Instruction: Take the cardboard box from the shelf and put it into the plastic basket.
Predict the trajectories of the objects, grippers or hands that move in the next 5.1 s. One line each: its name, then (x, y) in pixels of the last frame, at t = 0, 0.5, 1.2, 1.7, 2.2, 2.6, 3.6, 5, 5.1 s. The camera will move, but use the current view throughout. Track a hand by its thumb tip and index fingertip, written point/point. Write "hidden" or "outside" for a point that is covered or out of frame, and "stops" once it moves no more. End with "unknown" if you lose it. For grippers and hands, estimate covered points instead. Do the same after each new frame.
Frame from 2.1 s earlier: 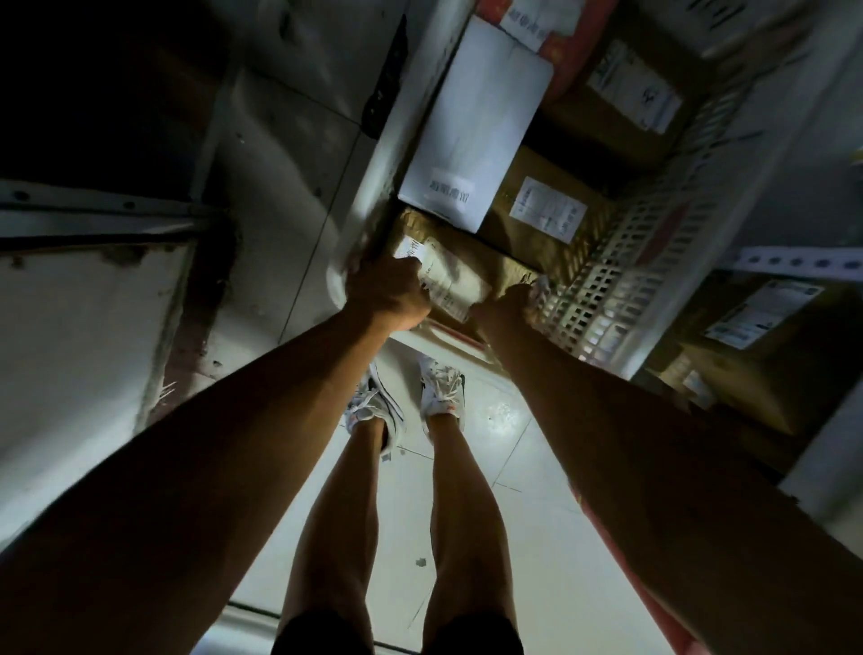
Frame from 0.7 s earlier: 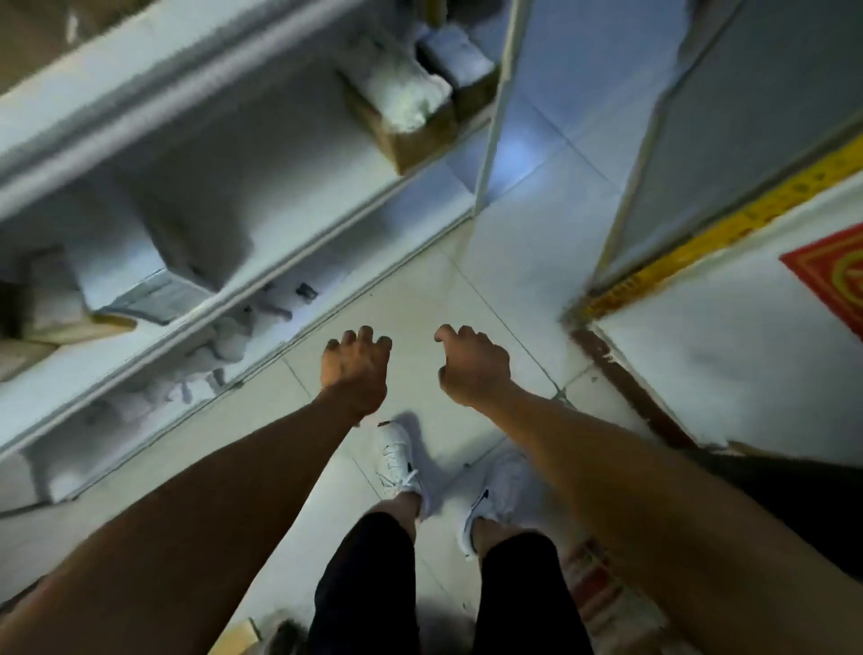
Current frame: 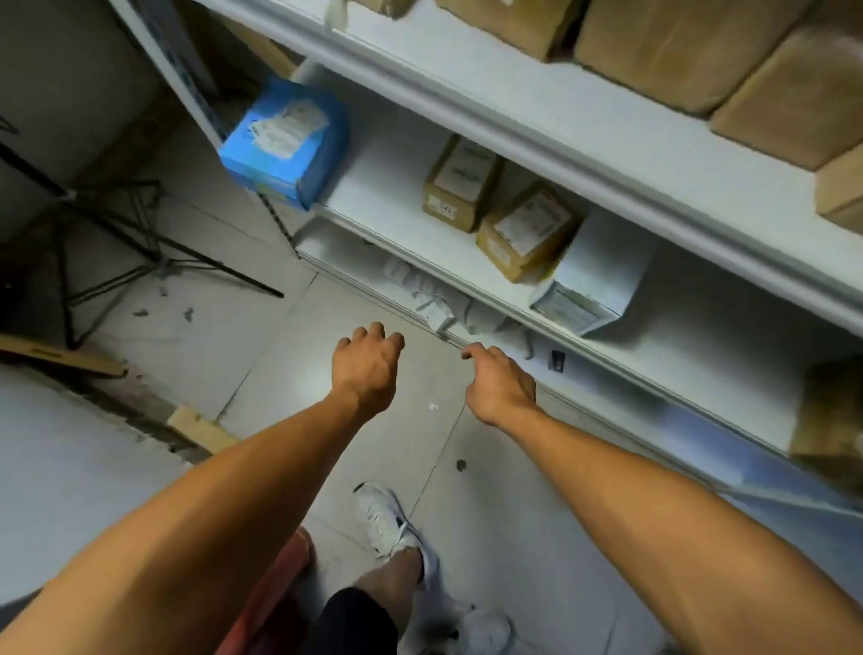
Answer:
blue box with white label: (285, 142) (285, 142) (308, 152) (243, 278) (236, 296) (248, 278) (241, 256) (319, 169) (319, 169)
left hand: (378, 367)/(395, 334) (285, 302)/(294, 269) (262, 161)/(244, 168) (144, 257)/(206, 277) (138, 286)/(191, 314) (147, 219)/(186, 251) (184, 261)/(202, 274) outside outside
right hand: (483, 386)/(465, 349) (366, 280)/(347, 259) (289, 161)/(306, 170) (259, 275)/(246, 228) (228, 278)/(223, 248) (237, 241)/(238, 269) (212, 223)/(244, 219) outside outside

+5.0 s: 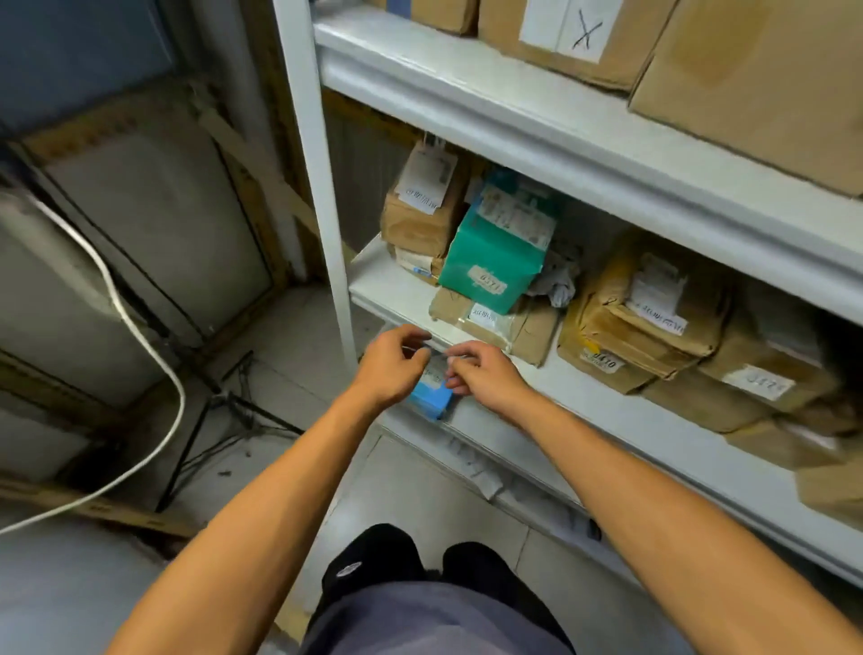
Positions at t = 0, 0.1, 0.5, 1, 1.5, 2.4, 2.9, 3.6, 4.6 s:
small cardboard box with barcode label: (425, 196) (425, 196) (425, 196) (416, 190) (398, 220) (460, 377) (649, 615) outside hidden
left hand: (424, 352)/(429, 337) (435, 339)/(438, 324) (429, 287)/(403, 262) (404, 183)/(410, 203) (389, 253)/(379, 233) (433, 370)/(438, 358) (613, 577)/(613, 550) outside unknown
right hand: (453, 364)/(443, 357) (460, 351)/(450, 346) (452, 293)/(451, 269) (398, 226)/(457, 185) (417, 240)/(443, 229) (464, 403)/(483, 391) (636, 644)/(652, 624) outside unknown

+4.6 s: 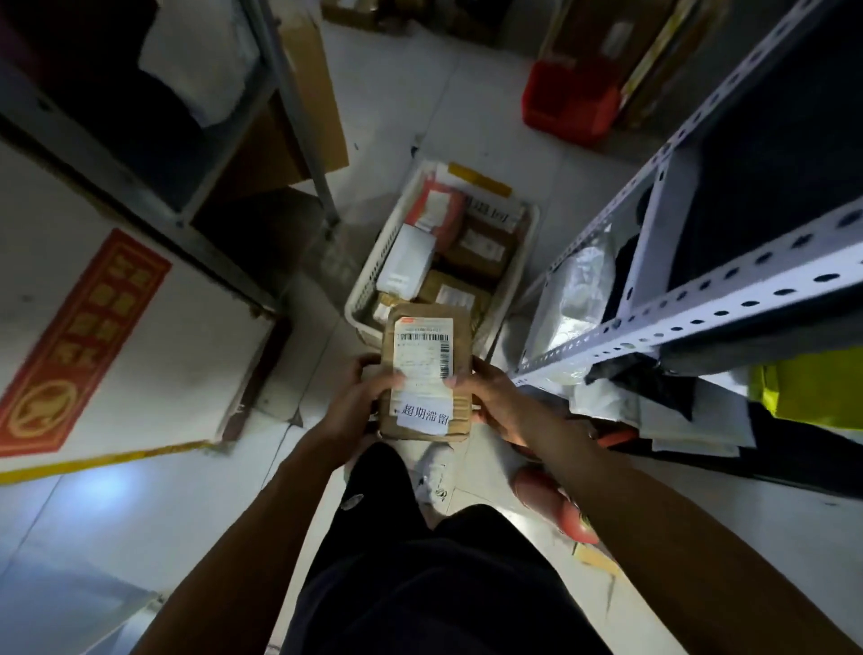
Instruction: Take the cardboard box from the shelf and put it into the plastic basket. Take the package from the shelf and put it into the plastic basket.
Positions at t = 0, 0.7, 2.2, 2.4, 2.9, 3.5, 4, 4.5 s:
small cardboard box with barcode label: (426, 371) (433, 255) (476, 210) (476, 210) hidden hidden hidden hidden
left hand: (403, 378)/(393, 361) (423, 263)/(419, 265) (433, 205)/(436, 200) (404, 208)/(402, 198) (245, 348)/(232, 320) outside outside outside
right hand: (445, 385)/(439, 361) (434, 280)/(444, 282) (459, 225)/(460, 221) (431, 209)/(427, 197) (289, 305)/(268, 296) outside outside outside

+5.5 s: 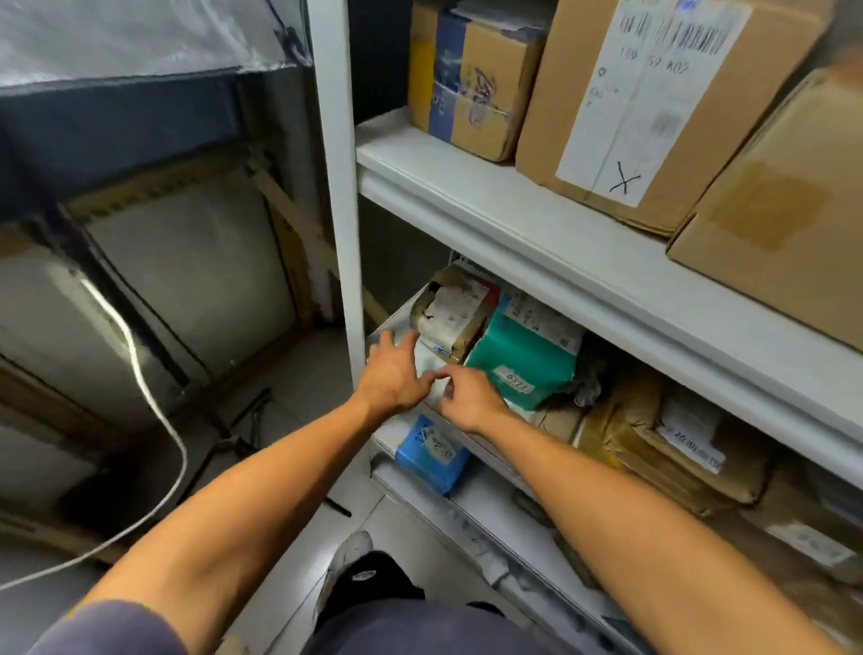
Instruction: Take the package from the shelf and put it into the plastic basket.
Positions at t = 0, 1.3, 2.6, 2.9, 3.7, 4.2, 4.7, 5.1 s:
torn taped cardboard package with red corner: (453, 311) (441, 417) (421, 321) (425, 321) (419, 328) (413, 338) stops
teal box with shipping label: (527, 348) (527, 348) (527, 348) (510, 322) (519, 332) (528, 327) (541, 354) (512, 380)
left hand: (436, 373)/(415, 333) (387, 425)/(451, 449) (429, 364)/(402, 344) (430, 372)/(413, 339) (458, 357)/(447, 301) (479, 349)/(488, 287) (508, 323)/(501, 299) (472, 363)/(463, 361)
right hand: (447, 400)/(436, 377) (458, 449)/(451, 444) (445, 406)/(466, 395) (499, 344)/(541, 343) (528, 335)/(540, 343) (526, 341)/(536, 340) (556, 389)/(566, 384) (556, 404)/(537, 428)

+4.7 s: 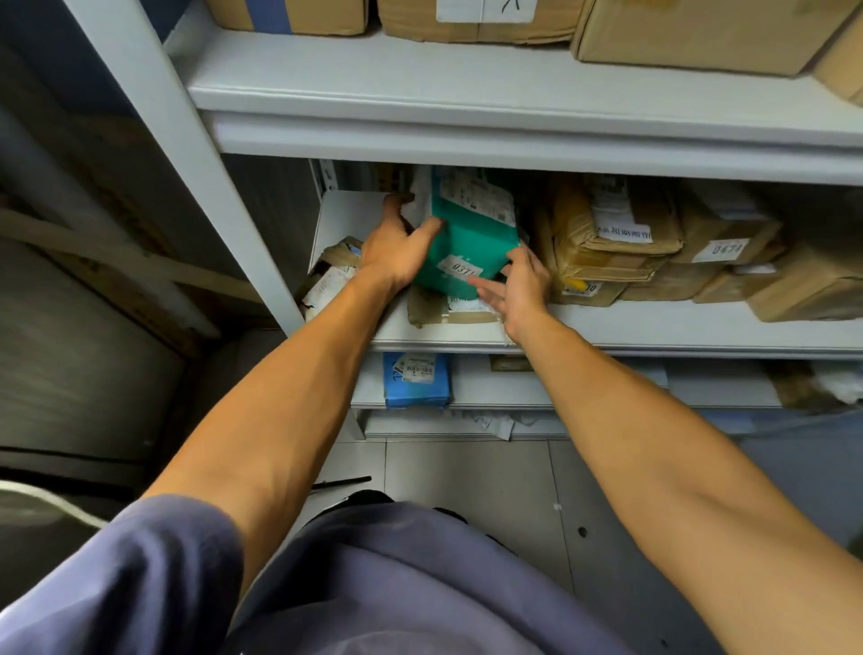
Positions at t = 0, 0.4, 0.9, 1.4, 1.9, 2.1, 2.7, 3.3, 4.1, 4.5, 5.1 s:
teal box with shipping label: (471, 234) (459, 272) (463, 303) (528, 402) (729, 521) (823, 586) outside outside outside outside outside
left hand: (442, 218)/(415, 201) (430, 275)/(419, 280) (427, 295)/(447, 303) (514, 380)/(498, 387) (773, 498)/(726, 483) outside/(845, 542) outside outside outside unknown
right hand: (507, 254)/(509, 245) (519, 265)/(512, 295) (495, 300)/(476, 305) (560, 425)/(549, 412) (787, 570)/(773, 544) outside outside outside outside unknown

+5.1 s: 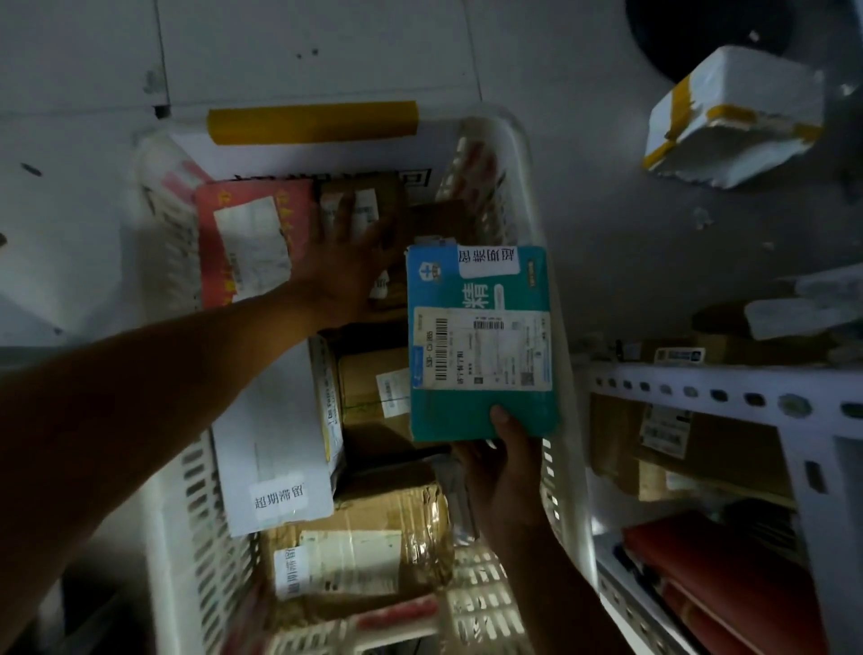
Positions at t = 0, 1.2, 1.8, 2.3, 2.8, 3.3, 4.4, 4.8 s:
small cardboard box with barcode label: (361, 236) (369, 237) (362, 256) (362, 256) hidden hidden hidden hidden
teal box with shipping label: (480, 342) (379, 402) outside hidden hidden hidden hidden hidden
left hand: (399, 306)/(407, 236) (401, 308)/(399, 234) outside unknown
right hand: (490, 414)/(505, 385) (405, 448)/(456, 414) outside unknown

